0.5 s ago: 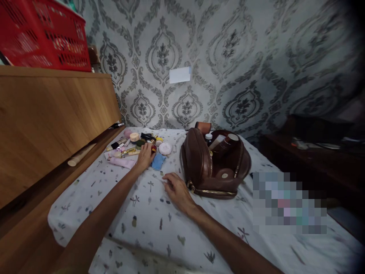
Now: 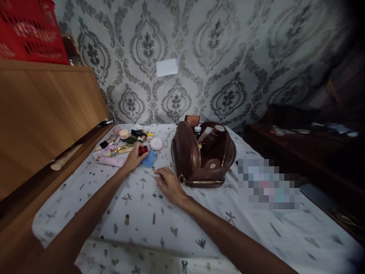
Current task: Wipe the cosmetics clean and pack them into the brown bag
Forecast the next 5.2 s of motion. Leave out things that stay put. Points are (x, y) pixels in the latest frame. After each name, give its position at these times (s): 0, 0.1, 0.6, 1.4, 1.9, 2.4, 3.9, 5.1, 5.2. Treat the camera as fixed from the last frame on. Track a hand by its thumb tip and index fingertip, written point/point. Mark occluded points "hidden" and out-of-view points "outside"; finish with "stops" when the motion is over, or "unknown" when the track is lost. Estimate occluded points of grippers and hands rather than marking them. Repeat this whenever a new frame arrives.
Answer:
blue cleaning cloth: (150, 159) (150, 159) (150, 159) (152, 170) (153, 173) (146, 163) (151, 164) (145, 174) (145, 177)
red jar with gold lid: (143, 151) (144, 152) (153, 172) (160, 177) (161, 176) (153, 173) (154, 174) (157, 166) (158, 165)
left hand: (147, 152)/(144, 148) (148, 155)/(146, 151) (149, 159)/(151, 154) (155, 170)/(154, 169) (155, 172)/(152, 175) (149, 162)/(145, 166) (154, 164)/(151, 169) (153, 166)/(154, 161) (152, 166)/(155, 161)
right hand: (158, 178)/(153, 175) (158, 178)/(153, 175) (154, 178)/(156, 163) (154, 179)/(156, 174) (155, 179)/(154, 170) (149, 177)/(151, 164) (152, 176)/(156, 170) (156, 173)/(160, 163) (159, 171)/(161, 162)

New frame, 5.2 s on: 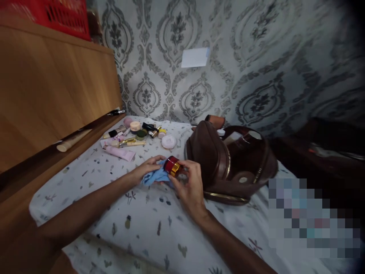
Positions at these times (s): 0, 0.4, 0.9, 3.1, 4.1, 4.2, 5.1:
blue cleaning cloth: (156, 177) (155, 171) (156, 174) (151, 168) stops
red jar with gold lid: (173, 166) (176, 170) (170, 179) hidden (236, 170) (236, 170) hidden
left hand: (165, 166)/(168, 161) (164, 160)/(165, 157) (163, 158)/(162, 153) (217, 167)/(229, 155) (220, 168)/(230, 154) (219, 168)/(231, 153) (113, 133)/(112, 131)
right hand: (172, 173)/(177, 163) (172, 174)/(175, 160) (163, 186)/(169, 166) unknown

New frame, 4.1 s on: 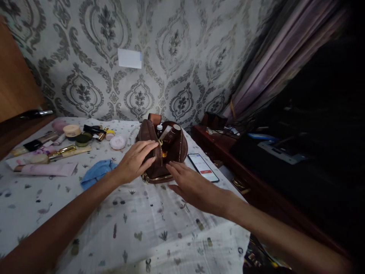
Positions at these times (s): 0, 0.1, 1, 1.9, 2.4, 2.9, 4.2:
foundation bottle with black cap: (27, 148) (27, 148) (27, 148) (29, 142) (53, 144) (61, 148) (97, 176)
left hand: (155, 158)/(160, 145) (155, 158)/(161, 144) (31, 146)/(29, 142) (39, 144)/(35, 136) (64, 145)/(62, 142) (72, 148)/(65, 144) (96, 171)/(98, 170)
right hand: (170, 183)/(164, 170) (169, 185)/(163, 168) (105, 203)/(98, 206) (105, 202)/(97, 206) (106, 202)/(97, 206) (106, 203)/(98, 205) (111, 181)/(111, 164)

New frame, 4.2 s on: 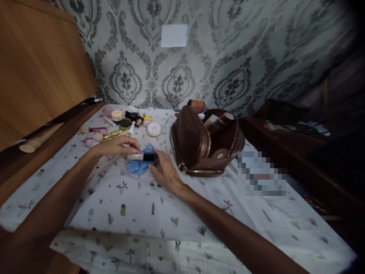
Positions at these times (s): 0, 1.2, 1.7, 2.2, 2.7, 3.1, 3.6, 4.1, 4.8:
blue cleaning cloth: (140, 164) (140, 159) (131, 161) (138, 157) (140, 162) (140, 157) (139, 166) (147, 158) (147, 158)
foundation bottle with black cap: (140, 158) (140, 166) (147, 163) (148, 161) (155, 158) (155, 161) (156, 162) (152, 163) (157, 163)
left hand: (139, 153)/(139, 152) (143, 165)/(142, 160) (135, 168)/(136, 159) (138, 172)/(142, 159) (144, 167)/(149, 155) (147, 153)/(149, 150) (140, 171)/(144, 166) (153, 158)/(157, 150) (153, 156)/(154, 150)
right hand: (150, 165)/(150, 149) (149, 166)/(152, 157) (155, 159)/(157, 154) (154, 159)/(155, 153) (154, 162)/(158, 149) (155, 160)/(159, 150) (155, 160)/(159, 155) (152, 166)/(152, 157) (154, 162)/(161, 157)

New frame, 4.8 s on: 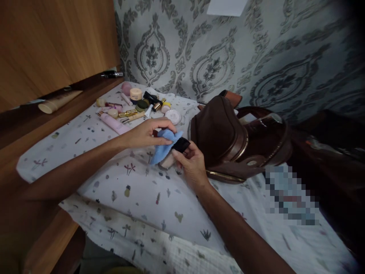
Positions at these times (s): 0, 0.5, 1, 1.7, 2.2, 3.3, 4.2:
blue cleaning cloth: (164, 145) (154, 156) (161, 153) (159, 161) (168, 141) (162, 164) (166, 145)
foundation bottle with black cap: (174, 153) (174, 151) (176, 145) (173, 147) (169, 158) (175, 147) (177, 151)
left hand: (172, 144)/(174, 138) (161, 159)/(160, 157) (170, 148)/(169, 147) (158, 160)/(161, 160) (174, 136)/(169, 131) (169, 165)/(169, 148) (175, 144)/(173, 138)
right hand: (171, 150)/(179, 147) (174, 148)/(177, 147) (180, 143)/(177, 146) (178, 144)/(178, 149) (176, 148)/(171, 144) (180, 143)/(176, 150) (168, 154)/(180, 148)

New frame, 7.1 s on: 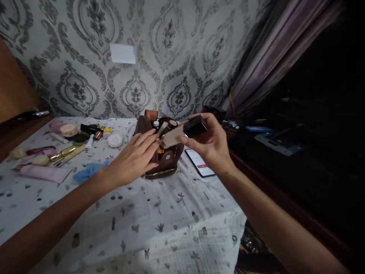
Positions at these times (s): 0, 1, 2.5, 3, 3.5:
foundation bottle with black cap: (182, 132) (164, 136) hidden hidden hidden
left hand: (157, 163)/(162, 145) (154, 164)/(163, 162) stops
right hand: (179, 140)/(190, 122) (167, 143)/(161, 135) (164, 145)/(164, 147) unknown

